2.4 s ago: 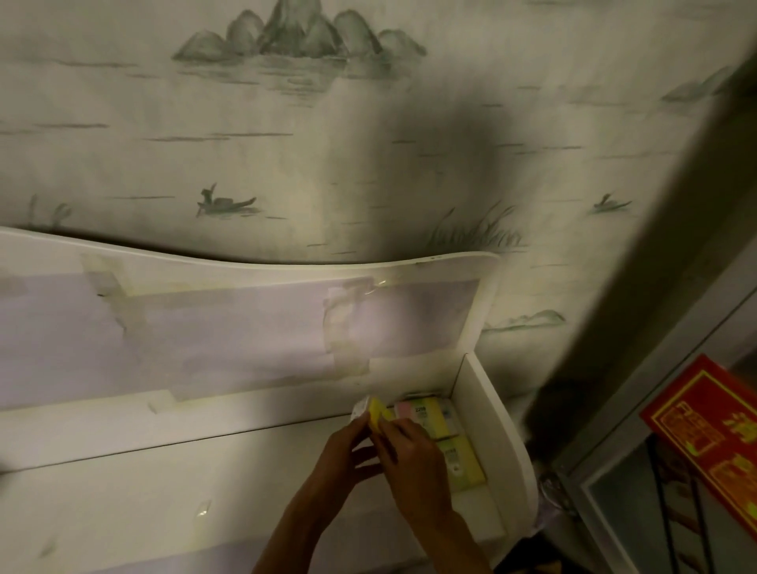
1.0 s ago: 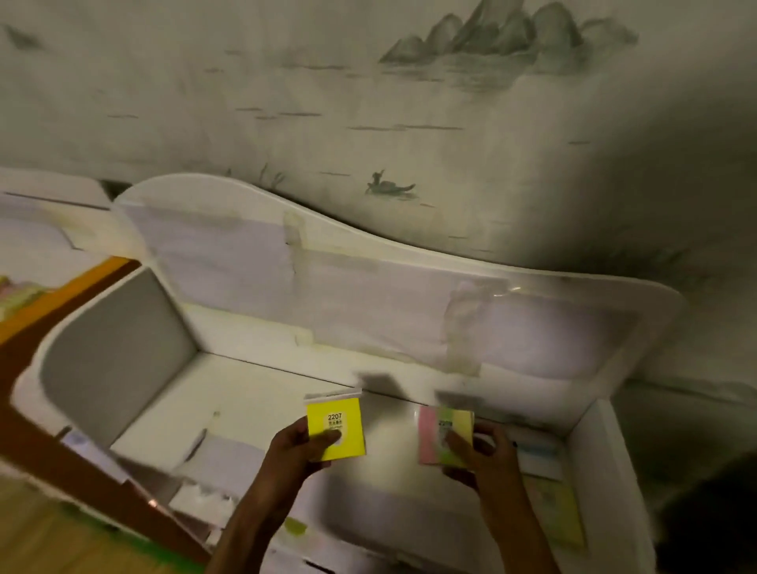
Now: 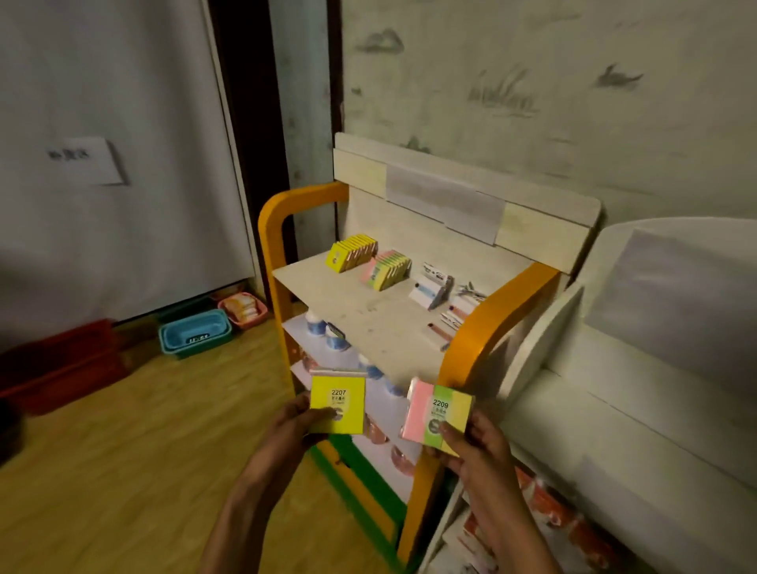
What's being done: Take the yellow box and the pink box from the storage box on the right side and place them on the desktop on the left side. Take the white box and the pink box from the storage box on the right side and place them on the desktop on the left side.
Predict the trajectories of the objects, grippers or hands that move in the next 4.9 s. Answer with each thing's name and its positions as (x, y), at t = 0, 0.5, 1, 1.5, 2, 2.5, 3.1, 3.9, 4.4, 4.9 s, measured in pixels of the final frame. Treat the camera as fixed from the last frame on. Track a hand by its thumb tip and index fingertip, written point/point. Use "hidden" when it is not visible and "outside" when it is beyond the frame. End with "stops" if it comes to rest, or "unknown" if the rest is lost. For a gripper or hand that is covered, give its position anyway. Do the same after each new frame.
yellow sticky-note pack: (338, 402) (269, 307) (284, 256) (324, 252) (331, 255) (333, 255) (330, 249) (328, 249) (328, 249) hidden
pink striped sticky-note pack: (436, 415) (341, 313) (330, 266) (347, 256) (356, 267) (364, 273) stops
left hand: (331, 414)/(338, 400) (261, 310)/(268, 305) (275, 260)/(280, 254) (320, 252)/(322, 250) (325, 252)/(325, 252) (326, 251)/(327, 251) (332, 254)/(328, 253) (337, 263)/(339, 260) (362, 280)/(377, 274) (399, 367)/(417, 364)
right hand: (436, 427)/(443, 409) (343, 324)/(352, 315) (334, 276)/(337, 269) (347, 265)/(353, 261) (355, 274)/(363, 273) (360, 278)/(370, 280) (367, 280)/(373, 279) (369, 275)/(382, 276) (378, 291)/(397, 289) (402, 383)/(429, 383)

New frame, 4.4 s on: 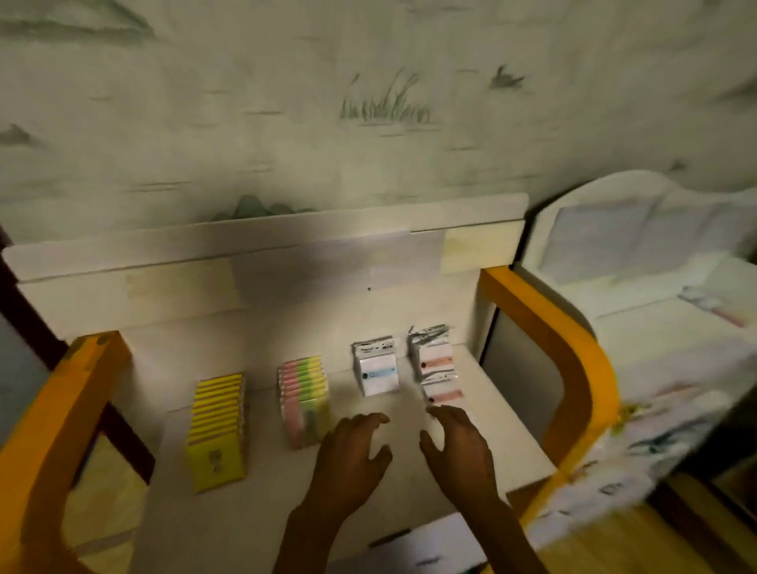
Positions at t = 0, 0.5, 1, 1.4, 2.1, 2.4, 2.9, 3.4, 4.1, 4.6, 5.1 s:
pink striped sticky-note pack: hidden (735, 315) (735, 315) (735, 315) (735, 315) (732, 313) (725, 314) (737, 314) (728, 322) (709, 336) (707, 422)
white pack with blue label: hidden (704, 299) (704, 299) (704, 299) (704, 299) (704, 299) (705, 299) (702, 299) (702, 290) (716, 328) (736, 476)
left hand: (391, 442)/(391, 413) (635, 478)/(632, 453) outside outside (750, 308)/(743, 305) (729, 297)/(718, 299) (723, 296)/(691, 303) (727, 299)/(689, 300) (719, 295)/(703, 294) (731, 333)/(704, 328) (741, 491)/(715, 476)
right hand: (417, 431)/(426, 405) (662, 487)/(647, 455) outside outside outside (747, 312)/(751, 312) (742, 309)/(744, 307) (748, 304)/(750, 303) (743, 314)/(740, 302) (738, 333)/(725, 327) (756, 430)/(723, 413)

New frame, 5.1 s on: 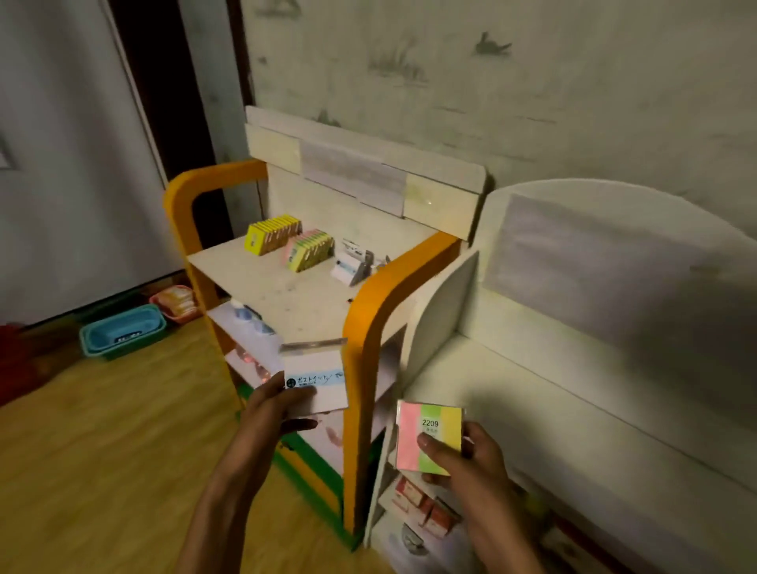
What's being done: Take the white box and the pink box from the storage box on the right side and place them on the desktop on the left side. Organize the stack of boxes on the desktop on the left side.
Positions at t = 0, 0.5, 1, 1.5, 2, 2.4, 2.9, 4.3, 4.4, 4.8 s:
pink striped sticky-note pack: (429, 438) (298, 377) (302, 289) (339, 295) (340, 288) (333, 283) (297, 265) (289, 258) stops
white pack with blue label: (315, 378) (222, 327) (261, 266) (335, 265) (343, 272) stops
left hand: (309, 390)/(314, 373) (214, 336)/(217, 324) (254, 268)/(253, 265) (328, 265)/(326, 260) (334, 267)/(331, 264) (326, 261)/(322, 260) (286, 258)/(293, 251) (281, 247)/(279, 246) (279, 247)/(279, 244) (254, 246)/(261, 235)
right hand: (417, 444)/(433, 429) (290, 381)/(302, 364) (296, 288)/(305, 279) (328, 286)/(342, 285) (328, 276)/(342, 281) (322, 273)/(333, 276) (290, 261)/(298, 260) (279, 262)/(283, 255) (276, 261)/(280, 254) (267, 264)/(271, 254)

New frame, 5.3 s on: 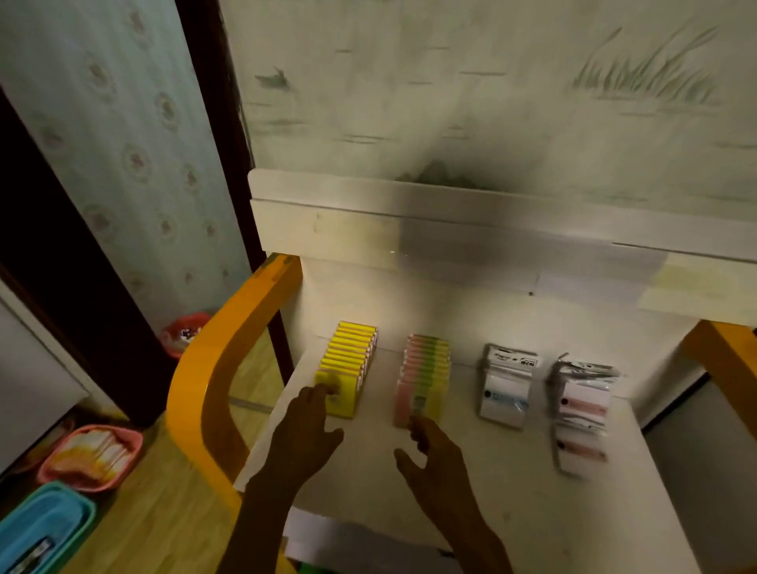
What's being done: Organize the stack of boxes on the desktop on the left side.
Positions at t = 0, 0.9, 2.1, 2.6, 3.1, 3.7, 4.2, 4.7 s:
yellow sticky-note pack: (337, 394) (338, 393) (339, 384) (335, 379) (333, 373) (334, 380) stops
row of yellow sticky-note packs: (349, 359) (347, 354) (348, 352) (342, 347) stops
left hand: (345, 427)/(333, 388) (334, 410)/(327, 364) (330, 396)/(331, 332) (330, 384)/(327, 332) (286, 328)/(295, 305) (330, 375)/(326, 330) (328, 369)/(323, 337) (338, 351)/(327, 343)
right hand: (393, 450)/(405, 413) (343, 391)/(348, 362) (336, 381)/(354, 341) (334, 371)/(348, 337) (337, 383)/(350, 341) (334, 385)/(350, 342) (334, 375)/(343, 340) (331, 378)/(341, 343)

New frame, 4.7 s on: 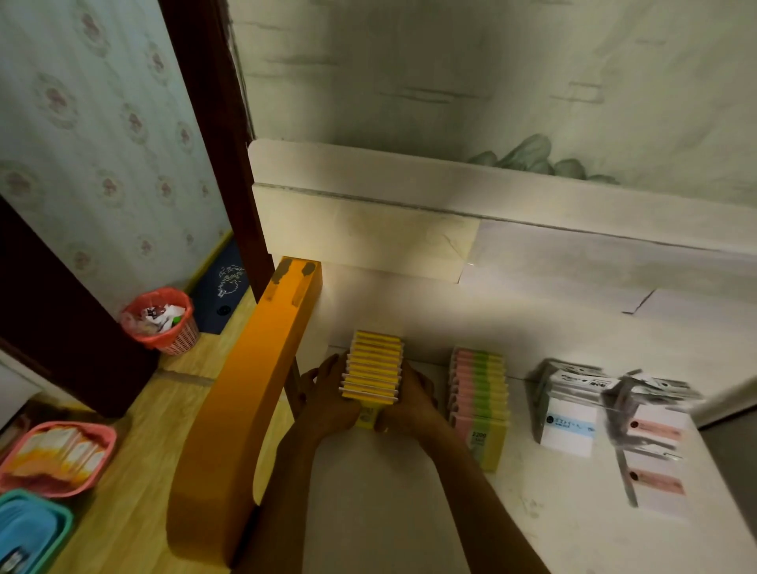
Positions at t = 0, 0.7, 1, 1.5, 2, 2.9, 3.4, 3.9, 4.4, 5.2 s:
left hand: (372, 377)/(351, 361) (359, 418)/(336, 368) (362, 410)/(331, 356) (373, 406)/(362, 383) (374, 399)/(362, 377) (372, 421)/(346, 379) (357, 414)/(326, 369) (398, 458)/(383, 425) (491, 477)/(463, 412) (469, 457)/(440, 386)
right hand: (366, 414)/(371, 364) (371, 438)/(381, 364) (372, 434)/(385, 364) (370, 413)/(369, 381) (369, 404)/(369, 375) (369, 418)/(376, 385) (376, 434)/(395, 391) (421, 441)/(433, 397) (523, 472)/(535, 416) (494, 462)/(506, 401)

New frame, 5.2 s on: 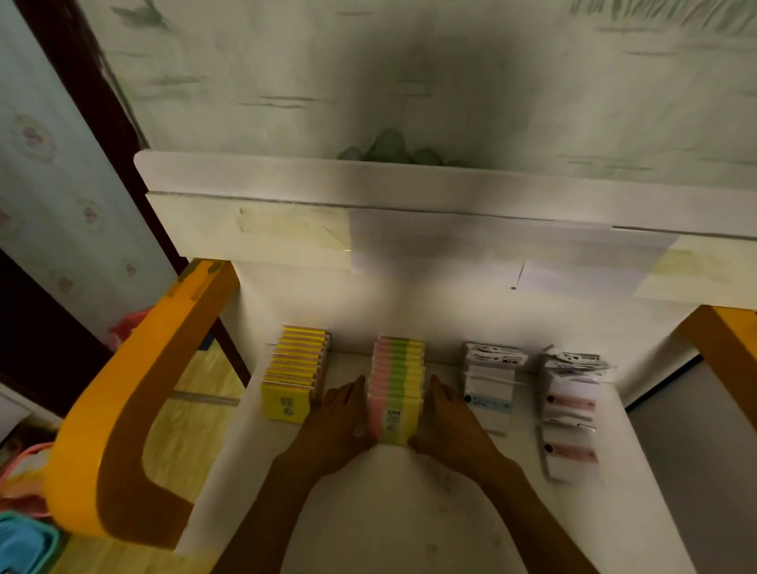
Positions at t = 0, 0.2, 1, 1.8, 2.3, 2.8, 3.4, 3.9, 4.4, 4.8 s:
left hand: (381, 436)/(361, 373) (378, 434)/(368, 364) (396, 410)/(377, 359) (386, 424)/(375, 358) (378, 420)/(379, 356) (374, 420)/(365, 402) (363, 437)/(351, 410) (441, 450)/(432, 398) (498, 437)/(473, 391) (486, 422)/(460, 381)
right hand: (407, 441)/(424, 383) (406, 436)/(418, 376) (394, 405)/(391, 363) (392, 413)/(394, 352) (392, 414)/(395, 360) (389, 426)/(401, 386) (407, 434)/(422, 392) (458, 453)/(475, 406) (524, 441)/(529, 402) (500, 435)/(510, 395)

